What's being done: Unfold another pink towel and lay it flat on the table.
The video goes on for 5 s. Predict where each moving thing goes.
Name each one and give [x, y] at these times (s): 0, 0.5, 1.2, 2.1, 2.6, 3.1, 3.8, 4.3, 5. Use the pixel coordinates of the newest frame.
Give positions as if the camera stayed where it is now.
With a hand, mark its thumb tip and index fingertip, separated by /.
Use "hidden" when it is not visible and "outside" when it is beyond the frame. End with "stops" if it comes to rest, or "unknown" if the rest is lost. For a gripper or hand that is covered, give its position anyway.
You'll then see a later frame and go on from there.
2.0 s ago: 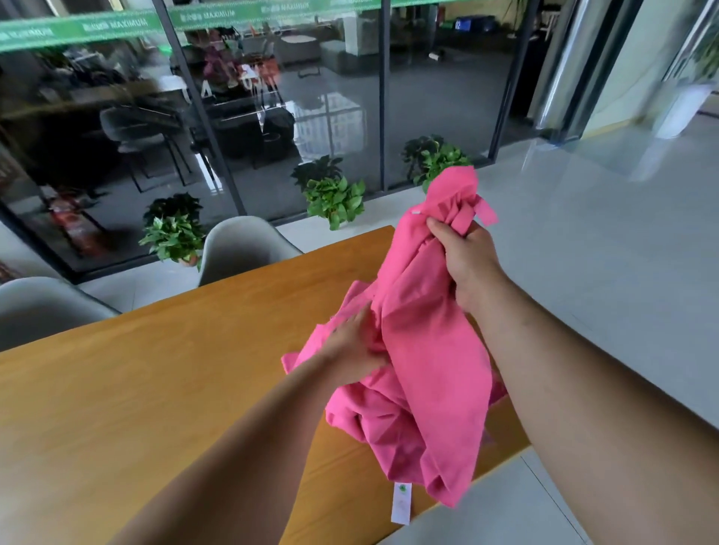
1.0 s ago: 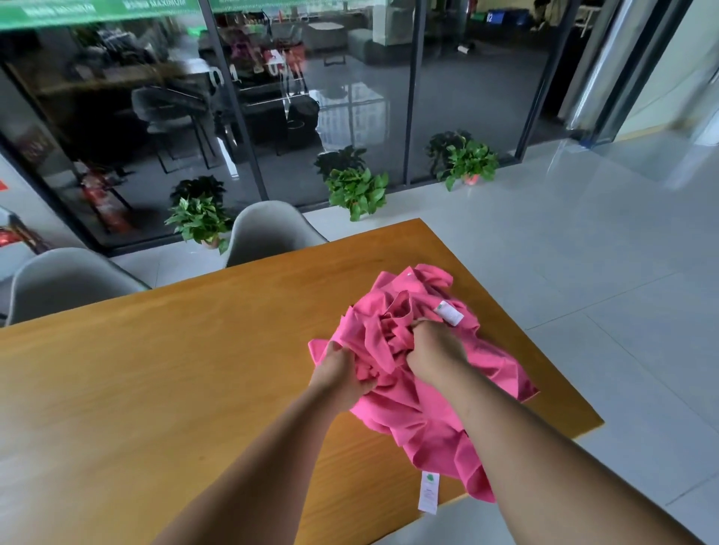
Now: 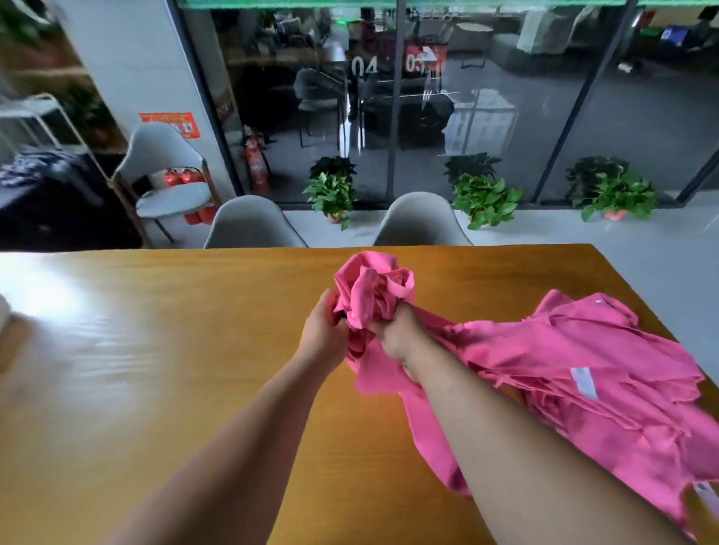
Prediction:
pink towel with hanging loop: [380, 331] [172, 344] [270, 351] [318, 322] [305, 327] [299, 330] [313, 331] [317, 332] [321, 342]
left hand: [349, 319]/[355, 303] [136, 293]/[119, 279] [244, 299]/[252, 283] [271, 275]/[273, 271] [349, 331]/[358, 315] [353, 342]/[355, 329] [360, 406]/[362, 371] [346, 387]/[334, 383] [357, 420]/[360, 397]
right hand: [359, 324]/[367, 305] [126, 298]/[140, 282] [323, 292]/[333, 283] [439, 236]/[453, 216] [373, 331]/[377, 306] [383, 333]/[381, 321] [415, 388]/[398, 371] [451, 388]/[442, 376] [403, 441]/[395, 391]

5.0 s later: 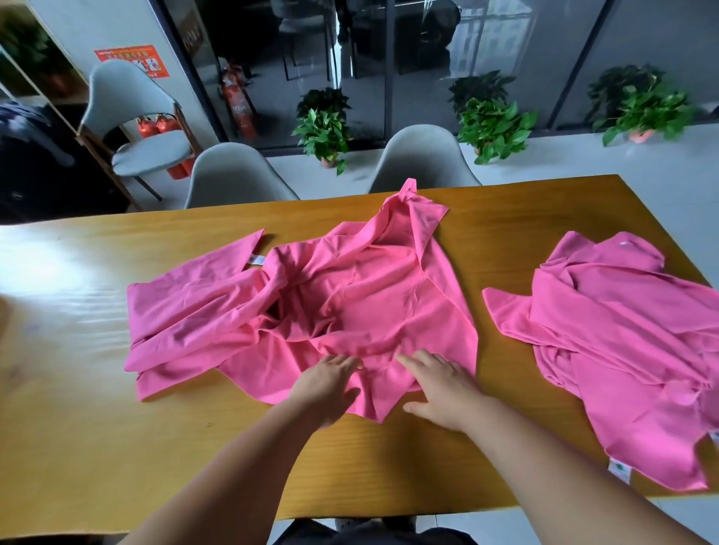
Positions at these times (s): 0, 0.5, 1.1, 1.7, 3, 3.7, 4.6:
pink towel with hanging loop: [315, 309] [321, 322] [320, 324] [334, 307] [345, 308] [305, 322] [292, 335]
left hand: [358, 388]/[361, 363] [364, 396]/[369, 370] [383, 348]/[386, 318] [379, 265]/[371, 236] [284, 333]/[277, 289] [166, 381]/[159, 333] [132, 432]/[141, 352]
right hand: [407, 408]/[397, 356] [401, 434]/[428, 427] [417, 353]/[419, 326] [406, 263]/[429, 246] [384, 353]/[394, 315] [199, 407]/[216, 357] [169, 424]/[202, 375]

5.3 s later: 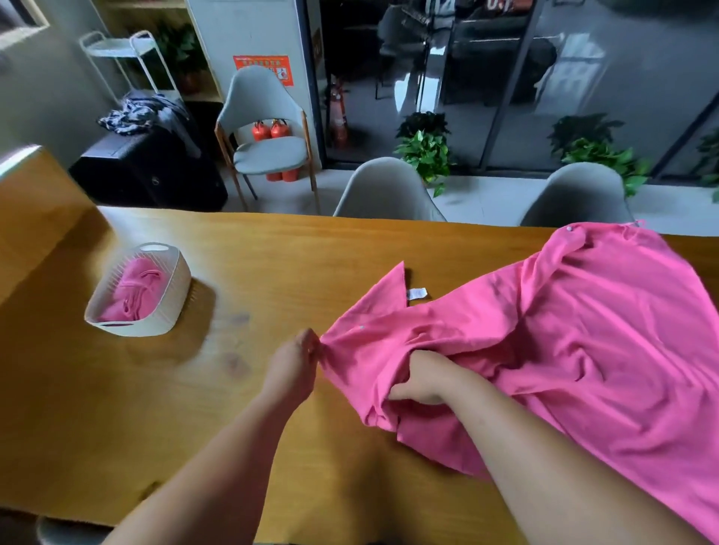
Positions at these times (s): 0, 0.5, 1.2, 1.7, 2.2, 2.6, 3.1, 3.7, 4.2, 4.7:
pink towel with hanging loop: [534, 360] [469, 368] [428, 348] [410, 315] [393, 301] [399, 293] [404, 312] [383, 318] [360, 335] [344, 342]
left hand: [315, 351]/[315, 356] [302, 308]/[297, 295] [260, 354]/[263, 356] [261, 224]/[272, 236] [285, 273]/[301, 276] [265, 256]/[241, 248] [255, 294]/[244, 290] [230, 347]/[221, 313] [204, 385]/[205, 364] [144, 407]/[144, 402]
right hand: [389, 396]/[403, 378] [375, 343]/[387, 322] [297, 324]/[300, 320] [293, 270]/[292, 264] [340, 199]/[343, 200] [302, 211]/[321, 188] [294, 315]/[315, 289] [285, 393]/[296, 334] [232, 457]/[233, 405] [250, 488]/[249, 465]

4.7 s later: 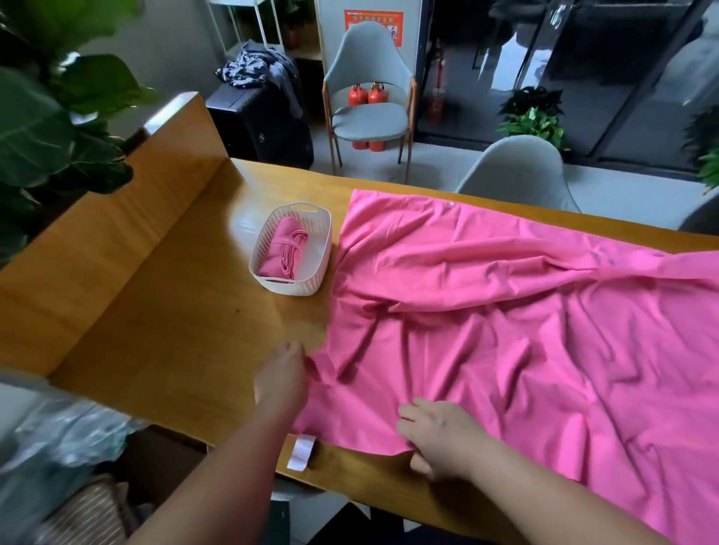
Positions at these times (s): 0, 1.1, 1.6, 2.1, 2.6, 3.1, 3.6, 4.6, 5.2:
pink towel with hanging loop: [534, 343] [509, 322] [501, 280] [469, 254] [481, 271] [497, 336] [549, 378] [635, 425] [664, 394]
left hand: [303, 369]/[303, 364] [373, 307]/[365, 275] [386, 229]/[368, 211] [399, 217]/[378, 196] [402, 281]/[390, 255] [346, 377]/[323, 346] [384, 405]/[360, 365] outside/[643, 469] outside
right hand: [426, 474]/[420, 450] [391, 312]/[397, 280] [427, 236]/[447, 216] [448, 216]/[470, 198] [418, 266]/[432, 243] [429, 422]/[444, 371] [467, 464]/[479, 412] outside outside

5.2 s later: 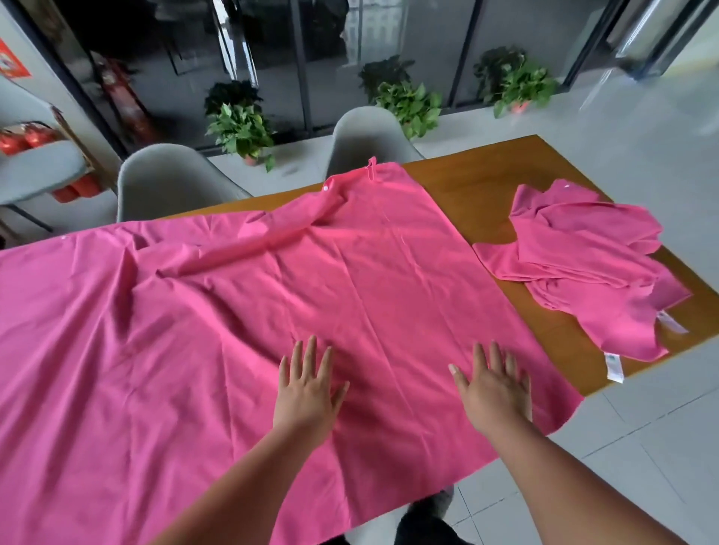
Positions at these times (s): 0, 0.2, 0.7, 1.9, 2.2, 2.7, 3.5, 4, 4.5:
pink towel with hanging loop: [247, 354] [242, 363] [220, 376] [249, 341] [239, 341] [243, 354] [251, 361] [246, 343] [229, 344]
left hand: [345, 384]/[326, 352] [361, 350]/[339, 325] [397, 271]/[371, 253] [368, 226]/[344, 217] [380, 243]/[354, 233] [424, 315]/[395, 296] [481, 384]/[443, 347] [489, 457]/[448, 418] [477, 434]/[442, 404]
right hand: [454, 364]/[481, 343] [431, 318]/[448, 297] [409, 254]/[414, 237] [395, 176]/[412, 162] [406, 200]/[412, 188] [473, 263]/[485, 249] [509, 333]/[509, 299] [551, 404]/[549, 361] [535, 380]/[537, 343]

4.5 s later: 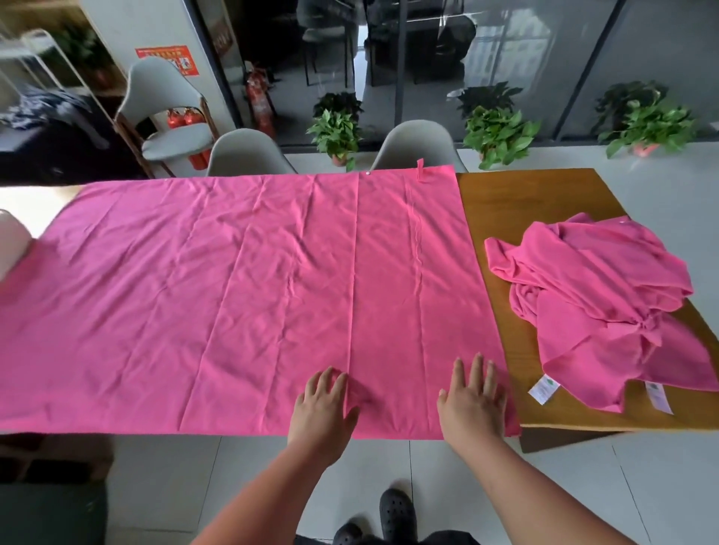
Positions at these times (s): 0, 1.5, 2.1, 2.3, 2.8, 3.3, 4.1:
pink towel with hanging loop: [253, 287] [253, 287] [253, 287] [253, 287] [253, 287] [244, 319] [258, 317]
left hand: [359, 405]/[344, 371] [19, 380]/[1, 355] outside outside outside [11, 259]/[23, 254] [28, 249]/[37, 242]
right hand: [443, 386]/[463, 354] [36, 362]/[63, 327] outside outside/[7, 279] outside outside outside

